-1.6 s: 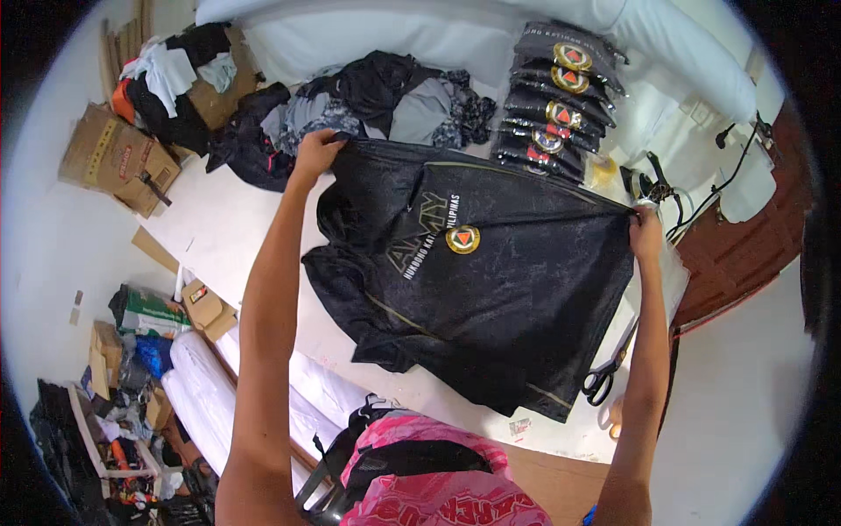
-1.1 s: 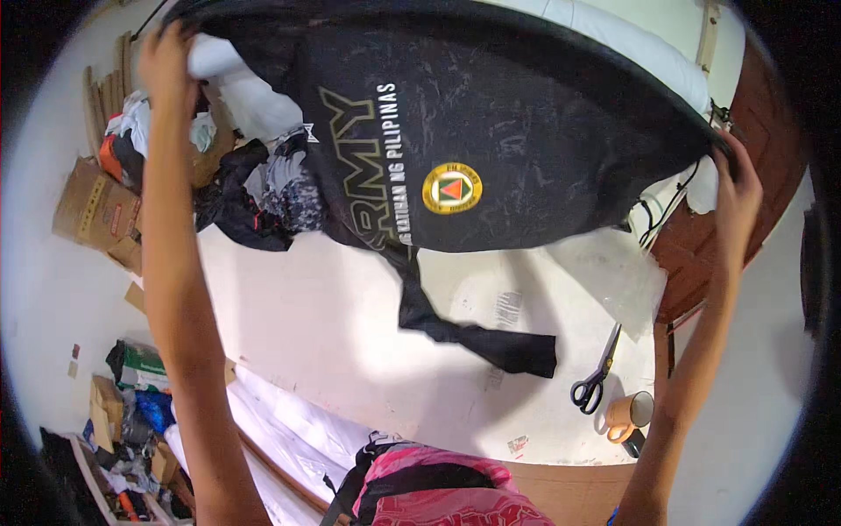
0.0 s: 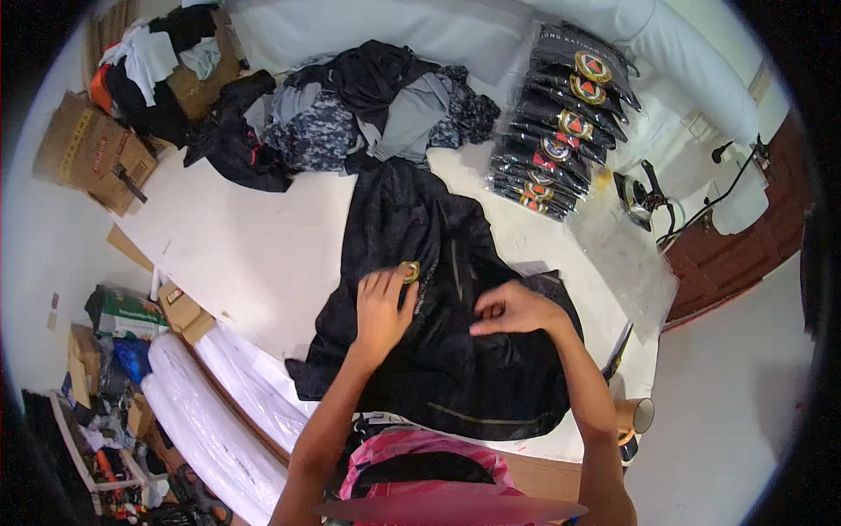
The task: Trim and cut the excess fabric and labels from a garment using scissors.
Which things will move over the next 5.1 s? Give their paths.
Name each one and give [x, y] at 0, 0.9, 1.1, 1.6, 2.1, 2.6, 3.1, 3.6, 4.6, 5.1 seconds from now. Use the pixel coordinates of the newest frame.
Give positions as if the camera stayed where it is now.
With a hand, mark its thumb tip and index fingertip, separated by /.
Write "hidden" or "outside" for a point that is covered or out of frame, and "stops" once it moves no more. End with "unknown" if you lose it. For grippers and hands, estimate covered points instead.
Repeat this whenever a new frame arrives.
black long-sleeved Army shirt: [434, 335] [434, 320] [438, 311] [433, 316] [430, 314] [416, 302] [423, 309] [442, 300] [457, 307] [431, 317]
left hand: [424, 302]/[411, 279] [428, 293]/[414, 264] [425, 288]/[409, 260] [426, 289]/[403, 266] [418, 279]/[392, 256] [291, 202]/[286, 196] [394, 244]/[387, 219] [445, 254]/[440, 228] [458, 257]/[453, 225] [443, 271]/[433, 237]
right hand: [480, 307]/[488, 303] [505, 280]/[479, 280] [504, 74]/[496, 64] [406, 212]/[433, 204] [467, 177]/[488, 156] [512, 286]/[518, 265] [528, 288]/[545, 272] [501, 299]/[517, 276] [525, 374]/[537, 361] [513, 369]/[538, 344]

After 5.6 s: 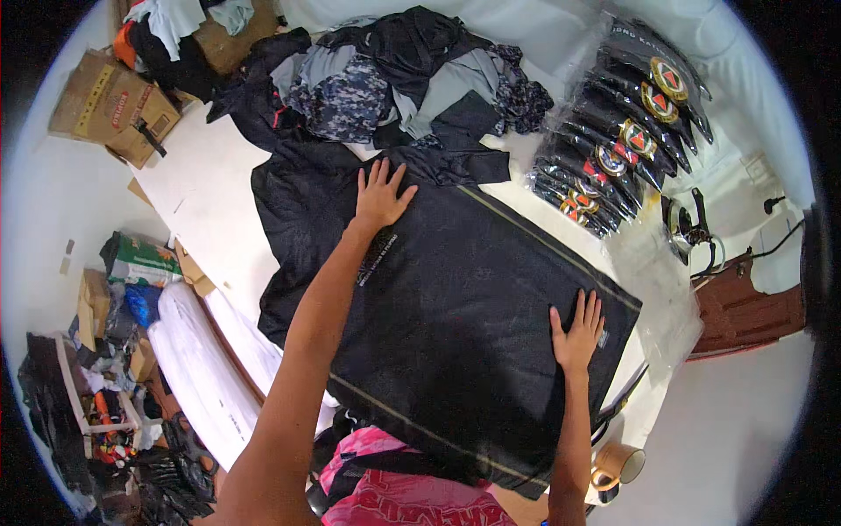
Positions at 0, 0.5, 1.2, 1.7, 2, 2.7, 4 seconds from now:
black long-sleeved Army shirt: [440, 302] [439, 304] [425, 296] [421, 294] [427, 312] [461, 315] [431, 361]
left hand: [416, 190]/[402, 165] [446, 195]/[431, 164] [309, 265]/[293, 260] [299, 294]/[287, 285] [364, 278]/[348, 240] [370, 263]/[354, 228] [326, 370]/[305, 341]
right hand: [555, 310]/[586, 292] [478, 162]/[501, 156] [409, 226]/[422, 204] [318, 245]/[319, 211] [459, 348]/[485, 310] [500, 388]/[534, 357] [486, 438]/[485, 430]

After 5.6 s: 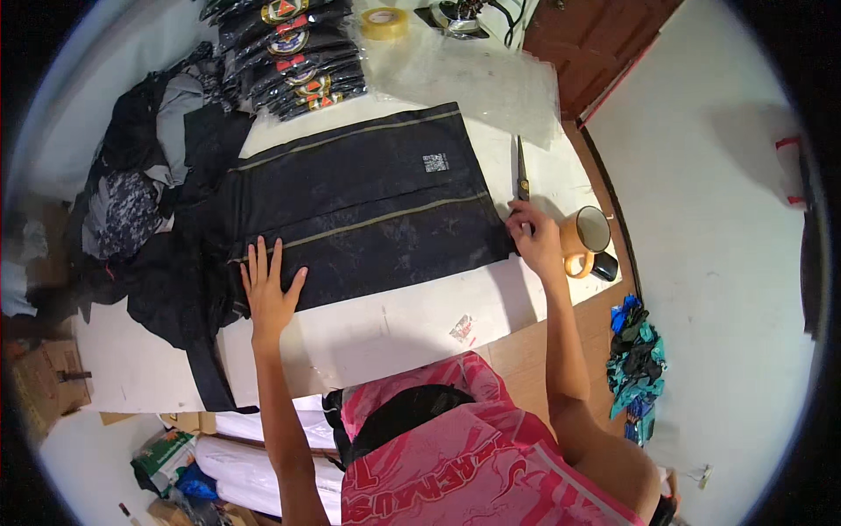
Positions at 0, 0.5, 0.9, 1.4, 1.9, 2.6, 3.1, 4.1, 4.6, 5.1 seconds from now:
black long-sleeved Army shirt: [335, 210] [286, 243] [268, 246] [263, 244] [273, 243] [267, 257] [265, 257] [305, 235] [271, 252] [240, 259]
left hand: [302, 270]/[279, 240] [304, 276]/[283, 257] [219, 378]/[202, 379] [149, 275]/[128, 263] [180, 314]/[172, 315] [184, 337]/[189, 338] [189, 332]/[180, 334] [308, 289]/[273, 265] [293, 290]/[258, 273] [213, 312]/[186, 311]
right hand: [503, 227]/[506, 208] [443, 232]/[445, 213] [265, 310]/[256, 283] [275, 297]/[267, 277] [287, 304]/[276, 278] [353, 294]/[349, 254] [363, 291]/[360, 244] [404, 273]/[424, 230] [348, 285]/[348, 242] [218, 222]/[213, 217]

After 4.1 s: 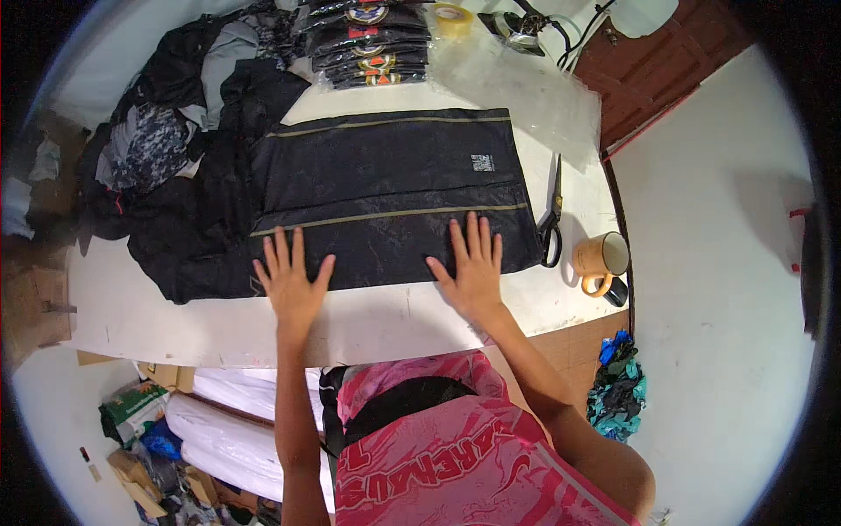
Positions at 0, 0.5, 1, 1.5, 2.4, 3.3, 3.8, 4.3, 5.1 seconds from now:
black long-sleeved Army shirt: [342, 204] [302, 214] [267, 215] [258, 223] [294, 216] [303, 219] [318, 209] [320, 212] [309, 214]
left hand: [331, 259]/[301, 228] [317, 257]/[283, 233] [224, 265]/[195, 260] [227, 262]/[193, 264] [225, 261]/[196, 259] [235, 259]/[214, 239] [232, 252]/[231, 238] [226, 274]/[224, 263] [246, 217]/[226, 202]
right hand: [433, 260]/[459, 224] [375, 263]/[383, 220] [251, 173]/[247, 167] [215, 170]/[212, 162] [412, 105]/[402, 90] [517, 215]/[518, 200] [521, 219]/[519, 209] [522, 238]/[520, 224] [444, 203]/[469, 173]

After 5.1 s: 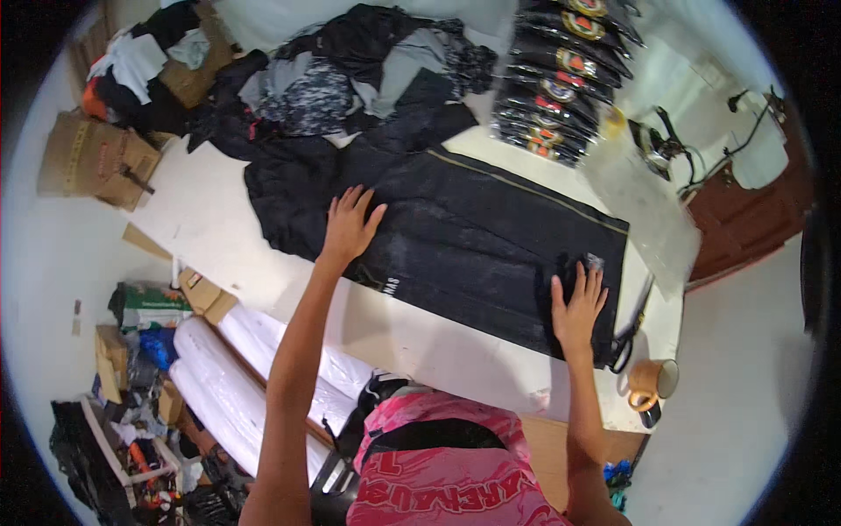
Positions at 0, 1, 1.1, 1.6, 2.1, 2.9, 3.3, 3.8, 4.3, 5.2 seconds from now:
black long-sleeved Army shirt: [440, 237] [447, 233] [450, 247] [456, 265] [462, 263] [433, 256] [407, 233] [391, 239] [387, 266] [434, 259]
left hand: [380, 209]/[367, 186] [325, 129]/[327, 132] [311, 142]/[313, 145] [419, 244]/[437, 219] [414, 244]/[421, 242] [429, 262]/[429, 242] [434, 268]/[428, 245] [434, 263]/[427, 241] [402, 316]/[401, 289] [347, 210]/[350, 191]
right hand: [555, 281]/[582, 265] [613, 247]/[617, 235] [611, 267]/[617, 253] [602, 332]/[601, 320] [543, 283]/[551, 272] [449, 233]/[453, 224] [424, 130]/[441, 135] [388, 243]/[377, 194] [389, 379]/[379, 342] [598, 316]/[592, 307]

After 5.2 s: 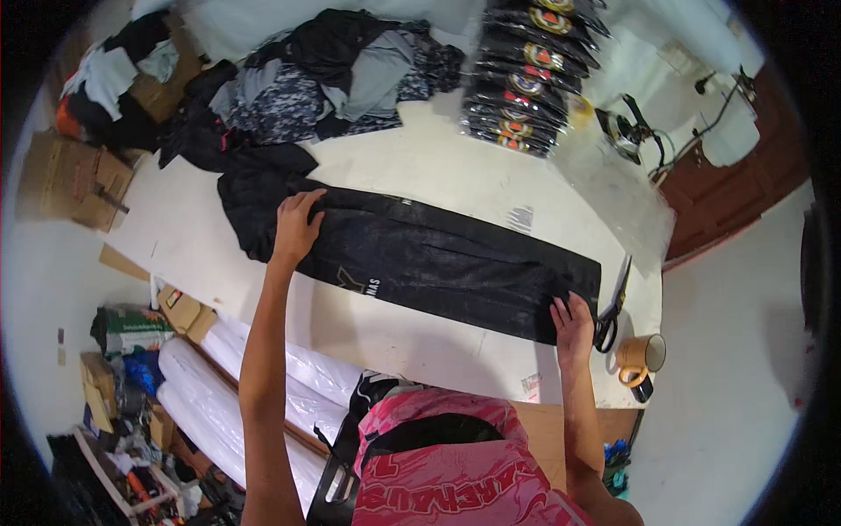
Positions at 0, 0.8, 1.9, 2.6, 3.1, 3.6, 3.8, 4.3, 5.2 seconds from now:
black long-sleeved Army shirt: [414, 256] [435, 257] [431, 264] [408, 259] [413, 258] [396, 248] [394, 244] [377, 244] [432, 255]
left hand: [324, 215]/[326, 196] [417, 284]/[418, 275] [379, 228]/[375, 218] [333, 214]/[330, 207] [404, 243]/[397, 220] [348, 217]/[329, 196] [324, 209]/[306, 188] [307, 273]/[288, 250] [493, 286]/[503, 264]
right hand: [580, 299]/[573, 291] [585, 274]/[587, 260] [588, 274]/[588, 250] [596, 280]/[598, 265] [532, 275]/[548, 255] [542, 281]/[563, 256] [543, 280]/[563, 255] [546, 276]/[565, 252] [586, 276]/[604, 275]

